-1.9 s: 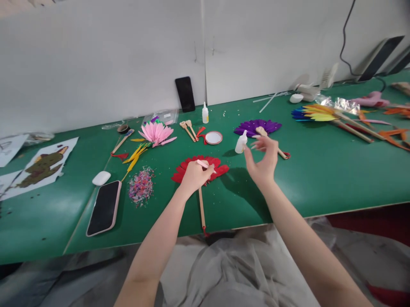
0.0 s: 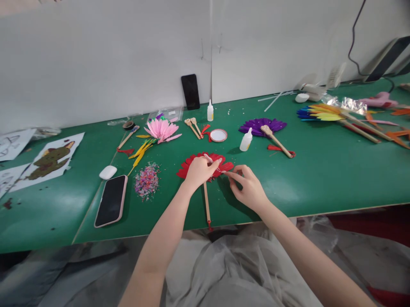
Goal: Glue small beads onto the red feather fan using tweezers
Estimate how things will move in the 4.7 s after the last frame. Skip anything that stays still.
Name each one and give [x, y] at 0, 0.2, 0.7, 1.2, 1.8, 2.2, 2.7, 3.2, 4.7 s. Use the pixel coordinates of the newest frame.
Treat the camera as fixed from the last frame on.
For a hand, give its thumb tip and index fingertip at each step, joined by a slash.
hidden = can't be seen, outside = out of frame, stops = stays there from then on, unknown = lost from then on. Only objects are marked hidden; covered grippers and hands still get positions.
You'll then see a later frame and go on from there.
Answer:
red feather fan: [205, 171] [205, 171] [205, 171] [205, 171] [205, 171] [205, 171] [205, 171] [205, 171] [228, 121]
slim pink tweezers tool: [209, 159] [206, 158] [201, 154] [189, 144] [185, 142] [184, 140] [156, 143] [156, 146] [156, 146]
left hand: [222, 159]/[210, 174] [219, 156]/[208, 172] [214, 148]/[209, 165] [197, 140]/[200, 159] [189, 138]/[198, 159] [191, 137]/[195, 156] [167, 140]/[168, 153] [186, 172]/[179, 188] [243, 151]/[232, 171]
right hand: [232, 180]/[223, 174] [233, 178]/[227, 171] [218, 165]/[219, 166] [212, 148]/[210, 155] [214, 142]/[212, 148] [209, 143]/[209, 146] [244, 145]/[244, 154] [250, 156]/[251, 165] [255, 164]/[249, 190]

